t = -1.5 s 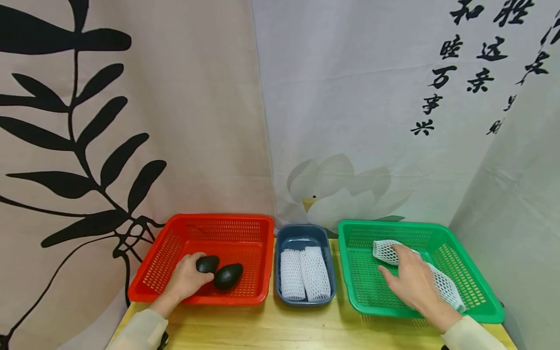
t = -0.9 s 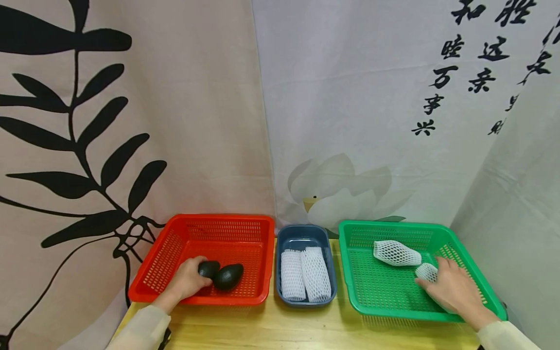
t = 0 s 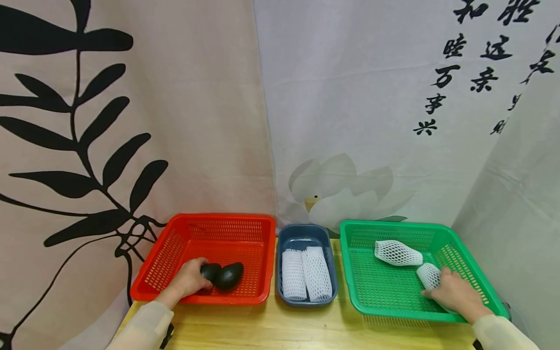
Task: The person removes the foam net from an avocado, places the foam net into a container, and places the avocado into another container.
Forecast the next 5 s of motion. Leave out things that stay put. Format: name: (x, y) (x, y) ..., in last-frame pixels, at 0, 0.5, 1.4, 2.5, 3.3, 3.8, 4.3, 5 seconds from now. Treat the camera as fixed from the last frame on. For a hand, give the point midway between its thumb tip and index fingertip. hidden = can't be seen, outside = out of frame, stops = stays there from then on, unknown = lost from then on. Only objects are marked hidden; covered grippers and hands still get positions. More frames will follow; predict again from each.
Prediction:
dark green avocado: (434, 280) (433, 280) (445, 267) (424, 270) (385, 295) (367, 315) (350, 336) (329, 343)
white foam net sleeve: (431, 277) (430, 277) (441, 264) (419, 267) (380, 293) (361, 313) (345, 335) (326, 342)
left hand: (205, 274) (204, 275) (196, 259) (201, 257) (217, 267) (233, 285) (253, 305) (279, 332)
right hand: (427, 282) (429, 284) (439, 266) (411, 266) (371, 289) (355, 306) (336, 329) (321, 339)

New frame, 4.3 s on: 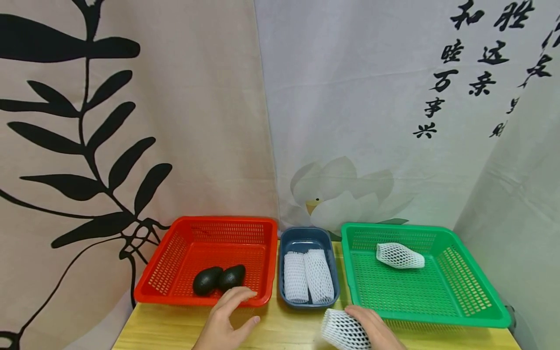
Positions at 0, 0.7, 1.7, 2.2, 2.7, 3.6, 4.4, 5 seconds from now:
dark green avocado: (352, 334) (332, 343) (328, 346) (328, 345) (328, 347) (335, 347) stops
white foam net sleeve: (347, 332) (328, 341) (325, 345) (326, 344) (324, 346) (332, 345) (337, 345) (337, 344)
left hand: (255, 306) (281, 334) (298, 347) (299, 348) (299, 348) outside (317, 349) outside
right hand: (338, 331) (323, 341) (321, 347) (327, 346) (326, 348) (335, 349) stops

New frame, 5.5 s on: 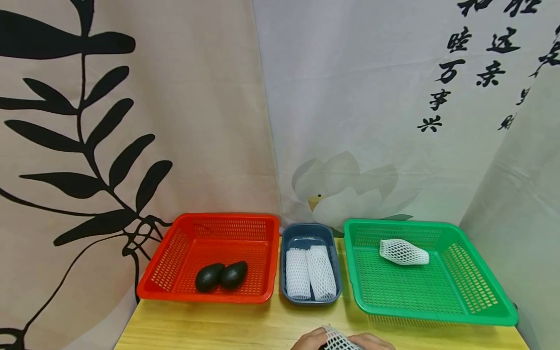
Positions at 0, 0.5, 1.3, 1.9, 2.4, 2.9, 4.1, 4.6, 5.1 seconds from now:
dark green avocado: (333, 343) (328, 342) (320, 341) (309, 335) (290, 319) (262, 294) (206, 250) (198, 251) (195, 255)
white foam net sleeve: (339, 341) (338, 341) (337, 341) (347, 337) (345, 318) (338, 293) (307, 254) (300, 255) (296, 262)
left hand: (333, 346) (324, 346) (314, 340) (303, 333) (285, 318) (258, 294) (203, 250) (195, 251) (191, 255)
right hand: (345, 344) (347, 346) (354, 347) (360, 341) (356, 322) (349, 301) (314, 263) (302, 265) (289, 281)

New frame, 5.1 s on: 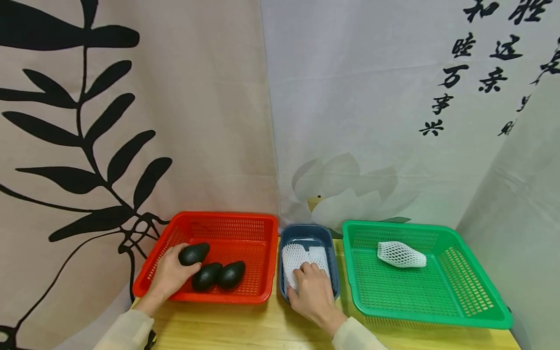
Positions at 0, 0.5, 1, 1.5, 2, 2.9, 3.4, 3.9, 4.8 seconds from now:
dark green avocado: (193, 254) (194, 256) (191, 261) (193, 263) (188, 267) stops
white foam net sleeve: (295, 262) (294, 265) (295, 266) (295, 266) (298, 273) stops
dark green avocado: (398, 255) (398, 255) (398, 255) (398, 255) (398, 255) (394, 252) (392, 251) (392, 254) (392, 243)
white foam net sleeve: (401, 255) (401, 255) (401, 255) (401, 255) (401, 255) (401, 255) (388, 250) (389, 252) (388, 241)
left hand: (189, 253) (188, 256) (185, 262) (186, 265) (184, 267) (183, 268) (182, 269) (182, 269) (182, 262)
right hand: (288, 281) (283, 284) (284, 286) (285, 285) (306, 270) (368, 243) (382, 250) (387, 255) (387, 244)

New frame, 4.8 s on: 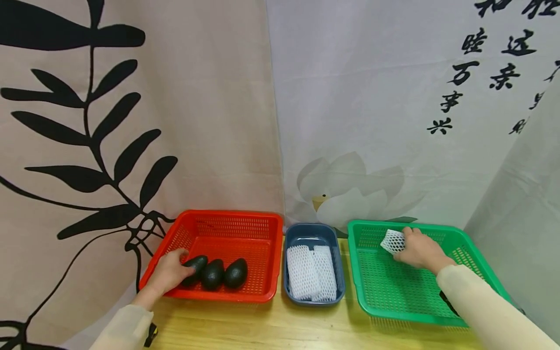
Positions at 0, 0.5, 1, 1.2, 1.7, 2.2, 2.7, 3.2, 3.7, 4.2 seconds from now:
dark green avocado: (398, 243) (404, 242) (399, 251) (392, 258) (377, 283) (363, 307) (349, 331) (332, 342) (327, 344) (325, 344)
white foam net sleeve: (395, 242) (401, 241) (399, 253) (393, 261) (379, 288) (365, 313) (352, 338) (334, 347) (327, 347) (325, 347)
left hand: (187, 260) (191, 248) (208, 249) (216, 252) (234, 266) (249, 282) (264, 303) (285, 331) (295, 344) outside
right hand: (393, 244) (397, 241) (388, 248) (382, 256) (365, 279) (350, 303) (336, 327) (322, 341) stops

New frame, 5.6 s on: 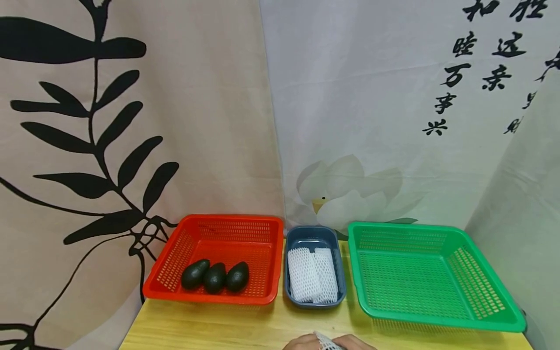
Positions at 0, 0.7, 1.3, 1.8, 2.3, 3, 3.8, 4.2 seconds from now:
dark green avocado: (329, 346) (329, 345) (326, 345) (321, 344) (315, 342) (302, 322) (263, 268) (260, 261)
white foam net sleeve: (328, 343) (330, 342) (330, 341) (331, 342) (336, 342) (342, 332) (346, 288) (342, 264)
left hand: outside (325, 349) (322, 348) (318, 346) (314, 341) (298, 320) (263, 267) (259, 258)

